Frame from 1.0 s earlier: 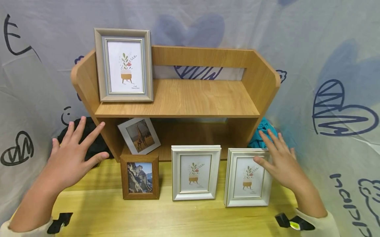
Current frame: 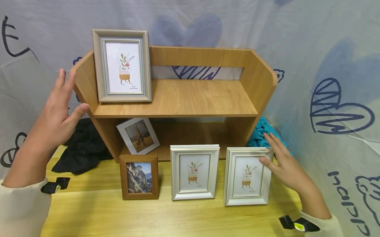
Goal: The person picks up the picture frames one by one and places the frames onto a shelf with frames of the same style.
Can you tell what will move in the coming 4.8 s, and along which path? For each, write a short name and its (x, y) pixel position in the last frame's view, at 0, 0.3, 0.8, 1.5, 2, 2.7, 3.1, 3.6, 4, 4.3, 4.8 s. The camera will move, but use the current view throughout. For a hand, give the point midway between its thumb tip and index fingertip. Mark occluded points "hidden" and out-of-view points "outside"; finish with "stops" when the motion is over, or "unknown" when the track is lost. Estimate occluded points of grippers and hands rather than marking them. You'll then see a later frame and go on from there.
left hand: (88, 89) (84, 79) (84, 72) stops
right hand: (256, 144) (257, 144) (258, 144) (259, 144) (260, 144) (262, 149) (262, 150) (262, 151) (262, 152) (263, 151) (266, 148)

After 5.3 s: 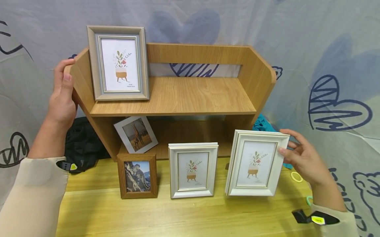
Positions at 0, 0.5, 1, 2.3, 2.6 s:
white picture frame with plant print: (256, 163) (264, 152) (263, 139) (225, 68) (203, 57)
right hand: (273, 139) (286, 127) (290, 111) (256, 40) (231, 30)

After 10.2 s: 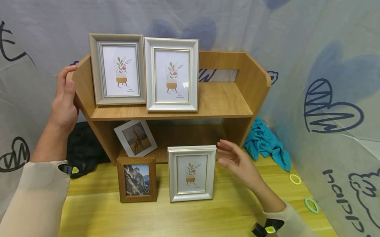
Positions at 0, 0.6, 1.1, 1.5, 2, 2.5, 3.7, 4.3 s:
white picture frame with plant print: (192, 174) (192, 174) (192, 174) (192, 173) (192, 173) (198, 168) (233, 131) (244, 81)
right hand: (217, 148) (211, 154) (210, 157) (209, 156) (210, 156) (216, 150) (259, 112) (272, 65)

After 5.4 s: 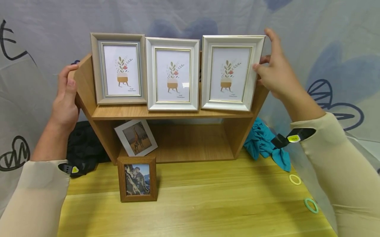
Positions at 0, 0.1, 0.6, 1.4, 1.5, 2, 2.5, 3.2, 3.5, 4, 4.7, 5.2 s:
right hand: (254, 50) (254, 49) (250, 51) (247, 53) (246, 52) (248, 52) (248, 52) (255, 56) (257, 61) (258, 71) (257, 78) (257, 81)

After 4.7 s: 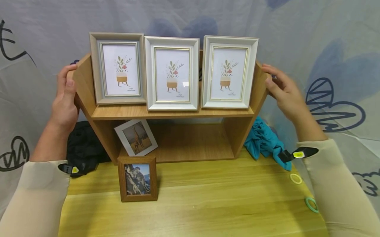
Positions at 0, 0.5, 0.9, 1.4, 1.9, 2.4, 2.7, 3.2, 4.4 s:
left hand: (81, 74) (81, 75) (81, 74) (83, 96) (97, 138) (119, 156) (122, 160) (125, 164) (125, 164)

